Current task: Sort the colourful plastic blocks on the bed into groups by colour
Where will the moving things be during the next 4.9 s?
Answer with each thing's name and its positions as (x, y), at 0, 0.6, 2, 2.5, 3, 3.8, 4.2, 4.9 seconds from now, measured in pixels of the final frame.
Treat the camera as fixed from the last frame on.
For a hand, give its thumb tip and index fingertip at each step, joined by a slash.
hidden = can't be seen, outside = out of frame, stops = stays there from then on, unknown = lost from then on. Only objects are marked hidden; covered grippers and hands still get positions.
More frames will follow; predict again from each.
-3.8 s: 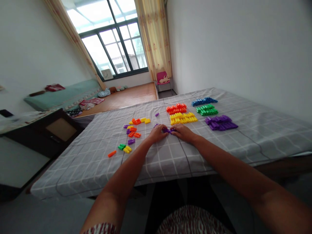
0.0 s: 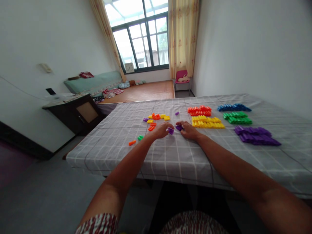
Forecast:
purple block piece: (179, 127) (179, 128) (263, 129) hidden hidden hidden hidden hidden
purple block piece: (171, 131) (173, 130) (258, 129) hidden hidden hidden hidden hidden
purple block piece: (145, 120) (145, 120) (145, 120) (145, 120) (145, 120) (145, 120) (145, 121) (151, 133)
left hand: (165, 132)/(174, 129) (173, 133)/(174, 128) (172, 127)/(172, 124) (173, 127)/(172, 124) (173, 129)/(173, 125) (165, 124)/(169, 123) (145, 124)/(147, 118) (150, 139)/(155, 134)
right hand: (182, 131)/(176, 125) (179, 131)/(177, 127) (262, 134)/(255, 127) (271, 135)/(270, 129) (281, 129)/(276, 129) (182, 136)/(179, 136) (177, 133)/(175, 134) (177, 134)/(175, 134)

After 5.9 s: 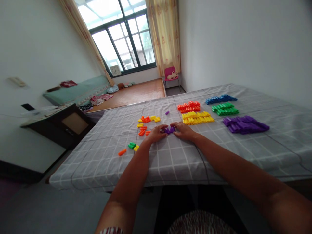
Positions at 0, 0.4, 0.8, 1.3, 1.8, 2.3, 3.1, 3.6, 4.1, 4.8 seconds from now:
purple block piece: (167, 131) (170, 131) (170, 131) (171, 131) (172, 131) (233, 114) (263, 121) hidden hidden hidden
purple block piece: (172, 129) (175, 129) (174, 129) (175, 130) (176, 130) (241, 113) (269, 120) hidden hidden hidden
left hand: (167, 135)/(169, 127) (169, 133)/(169, 125) (166, 130)/(167, 125) (168, 135)/(170, 129) (169, 132)/(169, 127) (168, 130)/(168, 127) (168, 130)/(168, 127) (167, 131)/(168, 128) (159, 128)/(162, 126) (167, 116)/(169, 115)
right hand: (174, 133)/(170, 127) (171, 134)/(169, 127) (170, 135)/(170, 127) (175, 135)/(173, 128) (172, 135)/(171, 129) (233, 117)/(230, 111) (261, 125)/(254, 113) (240, 116)/(234, 109) (175, 132)/(171, 131) (176, 128)/(173, 127)

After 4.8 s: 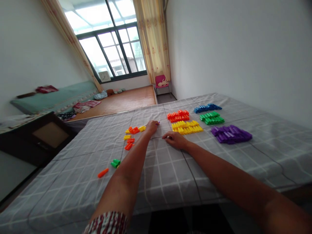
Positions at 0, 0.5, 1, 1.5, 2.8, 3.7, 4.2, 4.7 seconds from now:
small single purple block: (158, 123) (167, 135) (170, 131) (226, 116) (226, 123) hidden hidden hidden
orange block piece: (129, 146) (129, 146) (129, 146) (129, 146) (129, 146) (129, 146) (129, 146) (139, 145)
left hand: (157, 126)/(160, 125) (167, 141)/(165, 139) (164, 138)/(164, 136) (164, 138)/(164, 136) (164, 138)/(164, 136) (161, 138)/(164, 136) (137, 139)/(140, 136) (138, 144)/(138, 134)
right hand: (167, 140)/(163, 139) (167, 139)/(163, 133) (170, 133)/(167, 128) (225, 120)/(223, 118) (224, 126)/(224, 126) (182, 141)/(178, 140) (173, 148)/(170, 146) (174, 148)/(170, 146)

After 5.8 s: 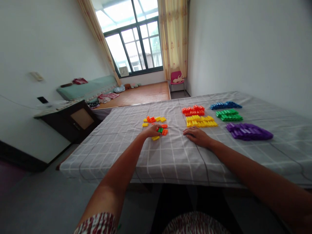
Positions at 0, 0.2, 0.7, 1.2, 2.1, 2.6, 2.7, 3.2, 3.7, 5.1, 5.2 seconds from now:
green block piece: (160, 130) (163, 127) (190, 121) (235, 112) hidden hidden hidden hidden hidden hidden hidden
long orange block: (147, 134) (150, 133) (157, 128) (157, 129) (164, 129) (168, 128) stops
orange block piece: (165, 126) (165, 126) (165, 126) (165, 126) (164, 124) (182, 109) (189, 106) (182, 111) hidden hidden hidden
orange block piece: (152, 120) (152, 120) (152, 120) (152, 120) (152, 120) (152, 120) (152, 120) (152, 121) (154, 121) (165, 125) (165, 124)
yellow block piece: (156, 138) (156, 138) (156, 138) (155, 137) (160, 128) stops
left hand: (160, 135)/(162, 129) (164, 130)/(165, 126) (179, 133)/(182, 126) (154, 137)/(155, 133) (153, 124)/(156, 122) (154, 125)/(158, 122) (155, 124)/(159, 122) (148, 122)/(152, 119) (148, 125)/(152, 120) (146, 123)/(150, 121) (146, 123)/(150, 121)
right hand: (187, 136)/(183, 135) (186, 134)/(182, 132) (189, 120)/(190, 117) (235, 111)/(236, 112) (167, 126)/(164, 124) (184, 107)/(184, 106) (188, 106)/(190, 105) (182, 112)/(185, 111) (154, 123)/(149, 118) (166, 126)/(163, 124) (167, 126)/(164, 122)

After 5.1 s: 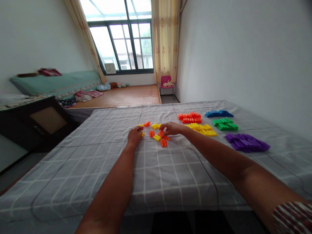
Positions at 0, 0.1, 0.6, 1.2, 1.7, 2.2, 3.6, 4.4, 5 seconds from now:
orange block piece: (161, 134) (162, 133) (187, 112) hidden hidden hidden hidden hidden hidden
yellow block cluster: (156, 126) (156, 126) (156, 126) (156, 126) (156, 126) (156, 126) (157, 127) (182, 127) (165, 124)
left hand: (140, 131)/(143, 128) (140, 131)/(143, 128) (140, 131)/(144, 128) (140, 132)/(144, 128) (140, 131)/(144, 128) (140, 132)/(144, 128) (140, 132)/(144, 128) (149, 128)/(152, 125) (161, 134)/(161, 129)
right hand: (164, 136)/(160, 132) (165, 135)/(161, 130) (186, 114)/(186, 111) (169, 121)/(167, 120) (150, 135)/(152, 132) (160, 135)/(151, 138) (159, 132)/(158, 127) (186, 128)/(183, 121) (167, 128)/(163, 120)

